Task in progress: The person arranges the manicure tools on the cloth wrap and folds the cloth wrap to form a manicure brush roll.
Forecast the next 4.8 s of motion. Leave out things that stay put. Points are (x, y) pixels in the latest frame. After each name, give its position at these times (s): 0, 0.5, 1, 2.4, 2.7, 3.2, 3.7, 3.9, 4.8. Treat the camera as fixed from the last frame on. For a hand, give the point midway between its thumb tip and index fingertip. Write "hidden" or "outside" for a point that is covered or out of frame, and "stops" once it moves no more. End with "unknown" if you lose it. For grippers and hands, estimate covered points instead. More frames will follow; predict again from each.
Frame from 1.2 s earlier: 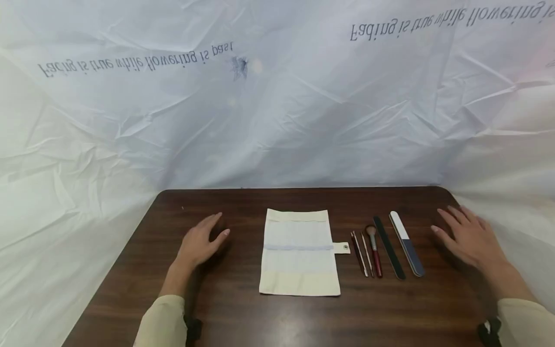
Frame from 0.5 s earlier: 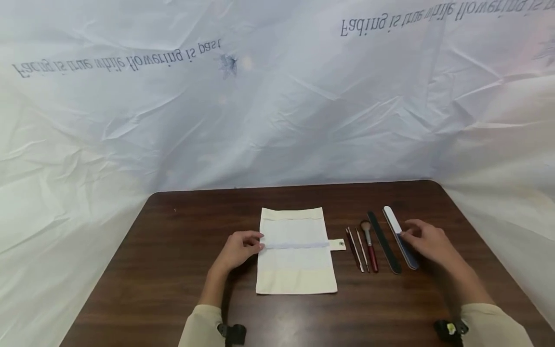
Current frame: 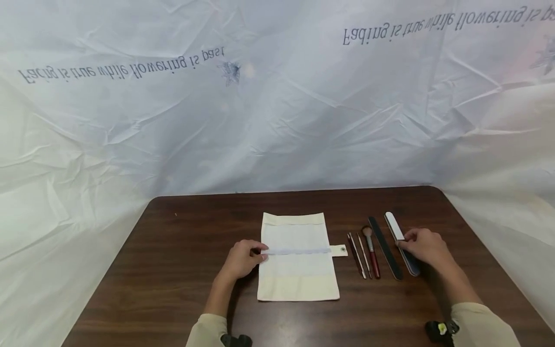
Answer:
white and gray nail buffer: (401, 243) (403, 238) (371, 225) (291, 218) (282, 217) (279, 221) (276, 231) (274, 237) (274, 239)
right hand: (409, 243) (410, 240) (373, 222) (292, 215) (285, 215) (283, 220) (279, 229) (277, 235) (280, 216)

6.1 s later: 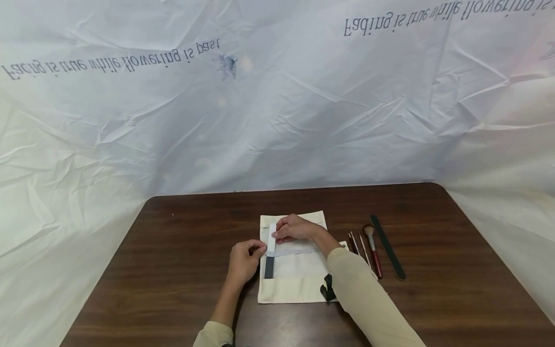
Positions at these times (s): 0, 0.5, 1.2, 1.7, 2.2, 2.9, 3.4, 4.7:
black nail file: (388, 247) (388, 247) (388, 247) (388, 247) (389, 248) (390, 247) (388, 245) (303, 221)
left hand: (266, 250) (266, 250) (281, 254) stops
right hand: (275, 237) (274, 233) (311, 228) (379, 222) (391, 241) (391, 242) (389, 239) (307, 214)

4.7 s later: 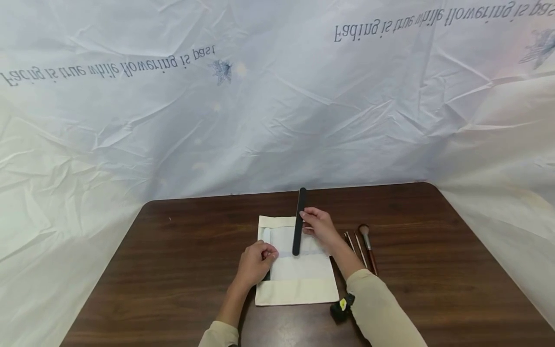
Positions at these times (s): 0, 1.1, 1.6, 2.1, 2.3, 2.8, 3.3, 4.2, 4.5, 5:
black nail file: (299, 222) (282, 243) (282, 249) (283, 250) (283, 250) (283, 258) stops
left hand: (278, 257) (277, 257) (277, 257) (277, 257) (277, 257) (277, 257) (277, 258) (292, 257) stops
right hand: (303, 215) (284, 235) (286, 242) (285, 220) (285, 219) (284, 235) (287, 233) (368, 226) (372, 239) (369, 243)

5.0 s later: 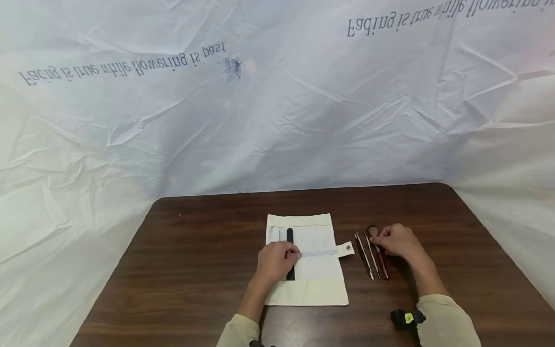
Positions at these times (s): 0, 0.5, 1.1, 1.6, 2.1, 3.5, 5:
red-handled brush: (379, 252) (372, 226) (313, 220) (310, 230) (304, 244) (302, 255) (302, 255)
silver cuticle tool: (373, 257) (373, 257) (373, 257) (373, 257) (373, 257) (373, 257) (365, 242)
left hand: (301, 257) (301, 257) (301, 258) (301, 258) (300, 259) (315, 262) (313, 261)
right hand: (380, 244) (375, 216) (319, 211) (313, 222) (308, 235) (359, 235) (364, 231)

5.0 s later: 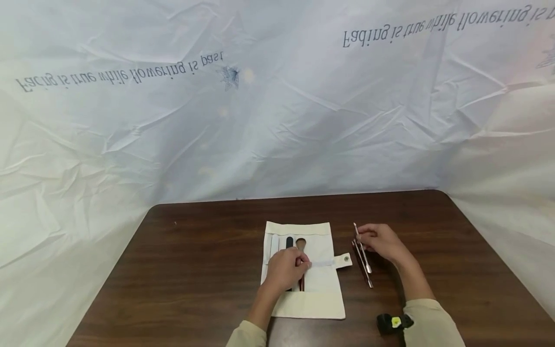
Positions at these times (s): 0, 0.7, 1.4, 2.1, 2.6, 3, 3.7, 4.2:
silver cuticle tool: (362, 248) (314, 238) (311, 269) (315, 282) stops
silver cuticle pusher: (364, 268) (364, 268) (364, 268) (364, 268) (367, 267) (370, 267) (361, 248) (324, 230)
right hand: (360, 237) (317, 225) (311, 255) (348, 239) (364, 254) (364, 255) (357, 235) (328, 215)

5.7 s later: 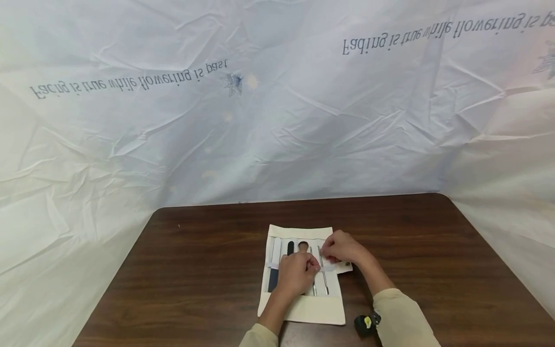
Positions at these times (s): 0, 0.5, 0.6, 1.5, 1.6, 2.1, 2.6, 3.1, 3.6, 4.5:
cream cloth wrap: (302, 274) (302, 274) (302, 274) (302, 274) (302, 274) (302, 274) (302, 274) (302, 274) (302, 274) (318, 276)
white and gray nail buffer: (275, 267) (275, 267) (275, 267) (275, 267) (275, 267) (275, 267) (275, 267) (275, 267) (275, 267) (308, 294)
black nail file: (290, 268) (290, 268) (290, 268) (290, 268) (290, 268) (290, 268) (290, 268) (290, 268) (290, 268) (315, 279)
red-handled brush: (304, 250) (304, 250) (304, 250) (304, 250) (304, 250) (304, 250) (304, 250) (304, 250) (304, 250) (322, 264)
silver cuticle tool: (314, 283) (314, 283) (314, 283) (314, 283) (314, 283) (314, 283) (314, 283) (314, 283) (314, 283) (327, 256)
silver cuticle pusher: (323, 270) (324, 271) (324, 271) (324, 271) (324, 271) (324, 271) (324, 271) (324, 271) (324, 271) (326, 251)
thin dark red manicure tool: hidden (356, 258) (356, 261) (331, 239) (329, 242) (328, 248) (330, 264) (332, 270) (330, 267) (326, 243)
left hand: (321, 270) (327, 266) (329, 267) (330, 272) (329, 272) (330, 271) (330, 272) (330, 272) (281, 229) (270, 282)
right hand: (326, 255) (349, 266) (351, 271) (334, 225) (331, 227) (330, 234) (332, 255) (334, 261) (354, 282) (370, 262)

